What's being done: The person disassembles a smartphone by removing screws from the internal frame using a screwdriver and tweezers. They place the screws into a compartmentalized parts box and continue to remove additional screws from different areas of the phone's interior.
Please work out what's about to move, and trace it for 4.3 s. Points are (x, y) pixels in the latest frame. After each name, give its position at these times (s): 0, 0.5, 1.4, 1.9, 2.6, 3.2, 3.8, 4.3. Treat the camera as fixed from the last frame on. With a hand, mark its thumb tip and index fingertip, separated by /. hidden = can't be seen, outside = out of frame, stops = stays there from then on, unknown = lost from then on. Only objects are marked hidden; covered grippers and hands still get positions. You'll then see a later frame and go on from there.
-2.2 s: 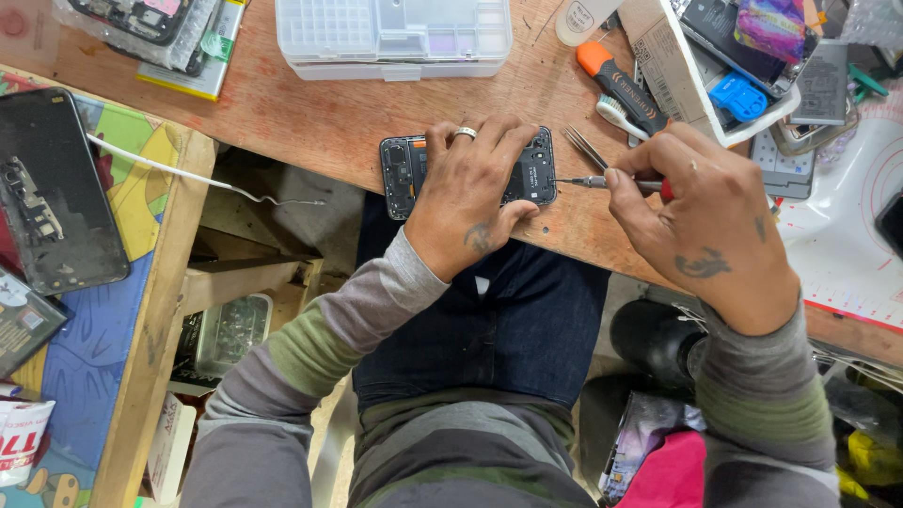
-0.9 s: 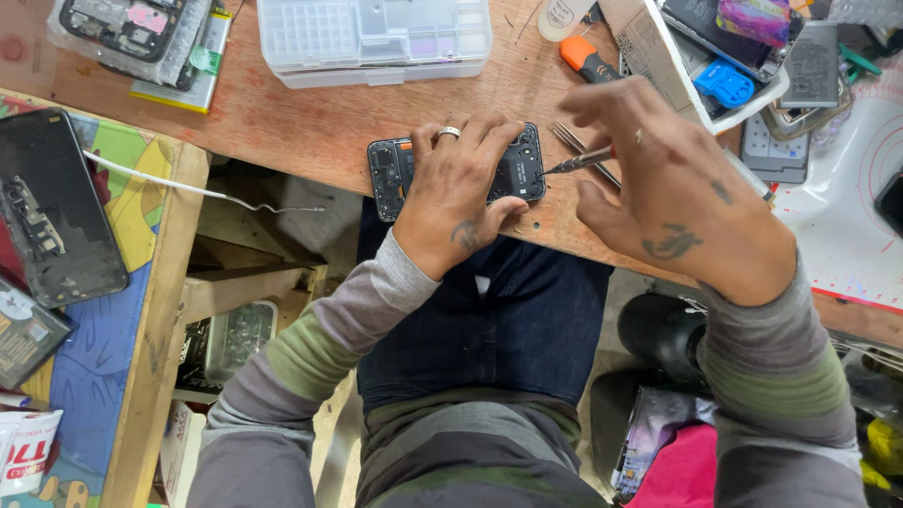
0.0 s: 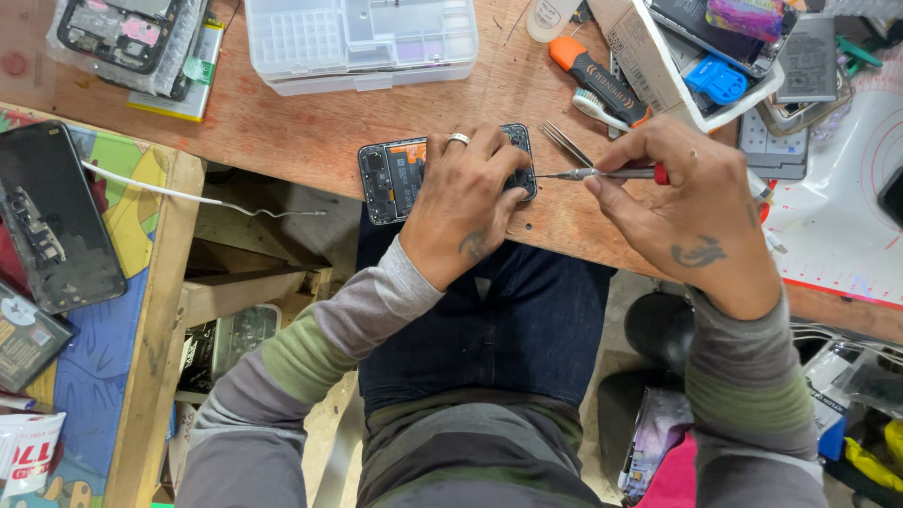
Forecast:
silver screwdriver with red cap: (607, 174) (612, 140) stops
metal tweezers: (584, 159) (588, 163) (574, 174) (573, 175) (573, 178) (586, 170) (560, 169) (560, 169)
left hand: (520, 195)/(525, 167) (520, 196)/(526, 146) (522, 194)/(526, 144) (523, 194)/(524, 144) (509, 173)/(513, 174) (391, 6)/outside (525, 211)/(515, 118) (525, 214)/(508, 117)
right hand: (593, 180)/(610, 162) (601, 152)/(613, 154) (592, 200)/(572, 169) (588, 194)/(568, 172) (592, 185)/(572, 165) (588, 179)/(587, 163) (615, 154)/(623, 141) (614, 158)/(622, 142)

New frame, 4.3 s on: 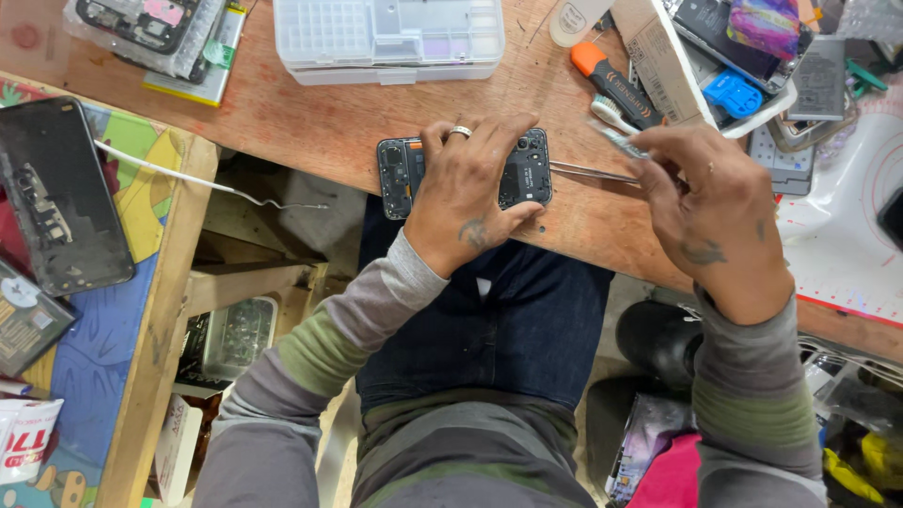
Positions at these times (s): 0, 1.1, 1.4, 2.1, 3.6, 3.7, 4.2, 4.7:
silver screwdriver with red cap: (638, 151) (584, 148) (569, 147) (583, 146) (618, 142) stops
metal tweezers: (607, 175) (607, 175) (607, 175) (607, 175) (611, 169) (596, 168) (574, 167) (577, 169)
right hand: (636, 165)/(645, 149) (552, 158)/(594, 146) (552, 146)/(576, 126) (571, 165)/(586, 153) (614, 176)/(615, 163) (609, 197)/(605, 168) (605, 181)/(572, 160) (588, 180)/(577, 159)

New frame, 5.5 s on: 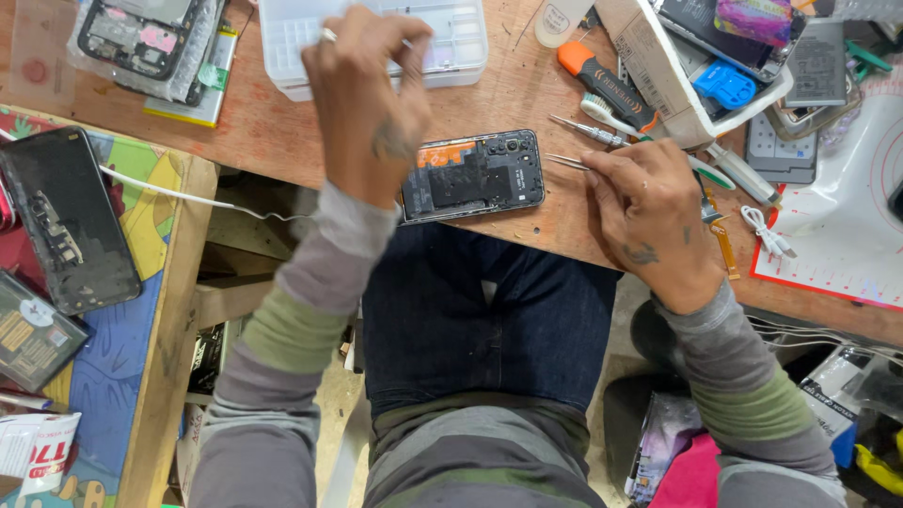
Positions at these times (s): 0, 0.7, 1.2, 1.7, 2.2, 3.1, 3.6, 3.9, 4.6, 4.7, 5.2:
silver screwdriver with red cap: (611, 138) (612, 136) (599, 142) (567, 162) (551, 157) (525, 135) (547, 133) (532, 138) (573, 151) (578, 158) (618, 140)
metal tweezers: (586, 167) (601, 181) stops
left hand: (424, 35)/(424, 36) (527, 228)/(510, 122) (520, 236)/(507, 116) (522, 232)/(500, 119) (520, 233)/(499, 118) (517, 231)/(498, 113) (516, 231)/(499, 113) (515, 230)/(499, 113) (517, 210)/(504, 123) stops
right hand: (590, 174)/(589, 156) (625, 151)/(632, 138) (615, 157)/(619, 140) (570, 169)/(566, 155) (551, 169)/(553, 152) (530, 157)/(505, 87) (535, 163)/(546, 116) (536, 170)/(538, 133) (565, 166)/(578, 147) (577, 173)/(582, 155) (619, 153)/(619, 135)

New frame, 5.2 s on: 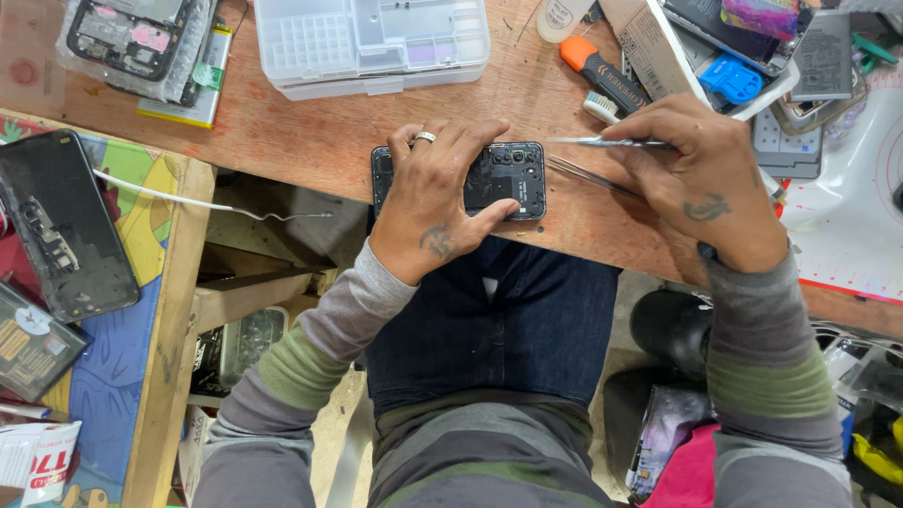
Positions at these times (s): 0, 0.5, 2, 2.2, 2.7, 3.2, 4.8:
silver screwdriver with red cap: (618, 143) (598, 131) stops
metal tweezers: (604, 182) (600, 175) (552, 161) (552, 164) (550, 165) (550, 167) (583, 168)
left hand: (515, 210)/(504, 125) (515, 209)/(504, 125) (515, 209)/(501, 123) (516, 210)/(503, 125) (515, 210)/(502, 124) (516, 211)/(500, 123) (413, 4)/(418, 1)
right hand: (616, 153)/(616, 135) (601, 184)/(607, 166) (575, 177)/(557, 159) (570, 171)/(551, 155) (574, 186)/(552, 158) (571, 186)/(553, 163) (596, 178)/(587, 153)

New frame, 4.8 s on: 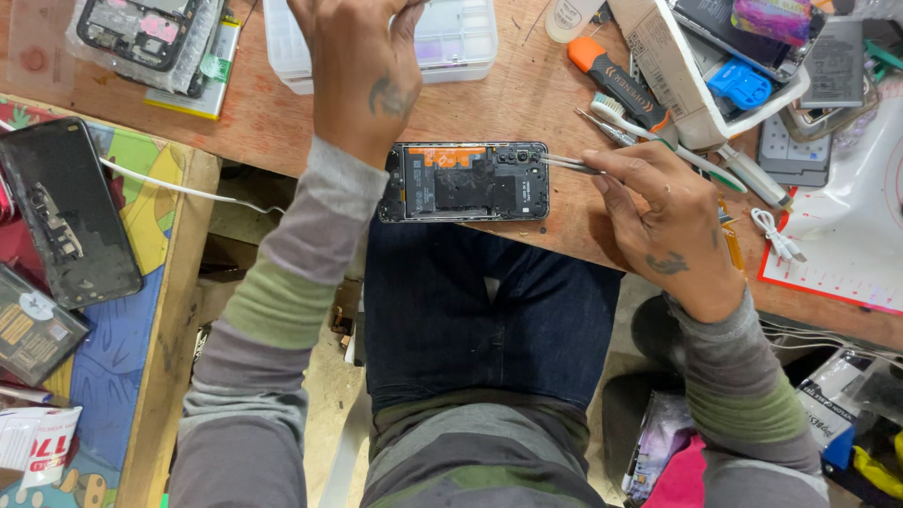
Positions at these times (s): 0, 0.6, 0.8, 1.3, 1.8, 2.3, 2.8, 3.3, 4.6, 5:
silver screwdriver with red cap: (625, 137) (620, 137) (618, 137) (543, 172) (512, 145) (496, 146) (502, 147) (509, 148) (525, 151) (608, 136)
left hand: (421, 2)/outside (526, 232)/(500, 124) (525, 231)/(496, 118) (524, 231)/(490, 115) (522, 232)/(486, 115) (521, 232)/(485, 111) (525, 231)/(484, 118) (519, 232)/(485, 119) (522, 234)/(487, 111) (522, 215)/(490, 121)
right hand: (599, 178)/(591, 153) (624, 161)/(632, 143) (622, 151)/(639, 145) (551, 181)/(555, 162) (513, 162)/(515, 141) (496, 123)/(545, 133) (485, 153)/(499, 123) (493, 175)/(490, 113) (516, 173)/(509, 155) (598, 153)/(607, 135)

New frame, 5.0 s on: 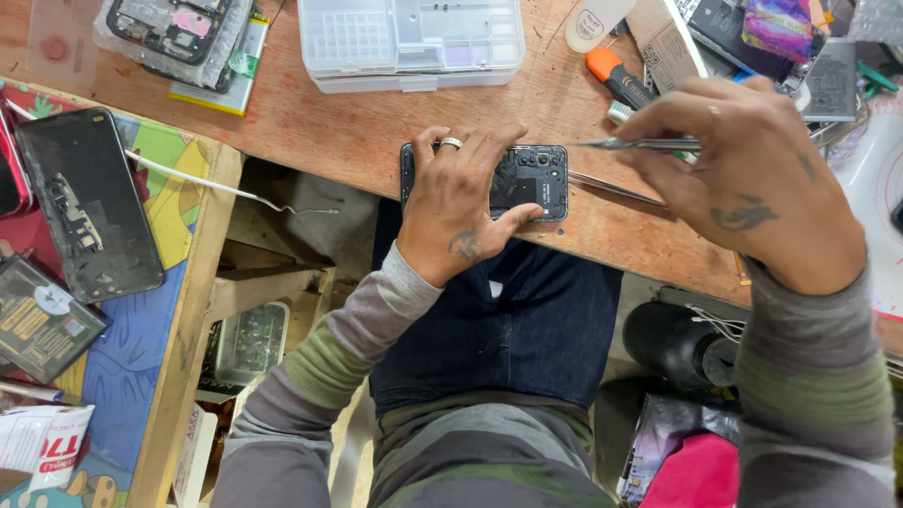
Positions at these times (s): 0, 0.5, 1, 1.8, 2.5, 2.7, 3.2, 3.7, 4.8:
metal tweezers: (626, 192) (613, 185) (567, 165) (553, 167) (580, 167) (596, 169) (609, 187) (615, 195) (615, 195)
left hand: (545, 217)/(520, 123) (542, 235)/(522, 119) (542, 235)/(524, 121) (541, 232)/(523, 122) (517, 155)/(516, 150) (480, 57)/(483, 53) (508, 98)/(515, 68) (553, 237)/(536, 136) (552, 236)/(531, 120)
right hand: (631, 160)/(641, 142) (617, 193)/(630, 177) (598, 179)/(573, 160) (576, 182)/(555, 160) (598, 188)/(588, 158) (613, 184)/(603, 157) (619, 194)/(620, 177) (643, 164)/(653, 154) (611, 165)/(619, 150)

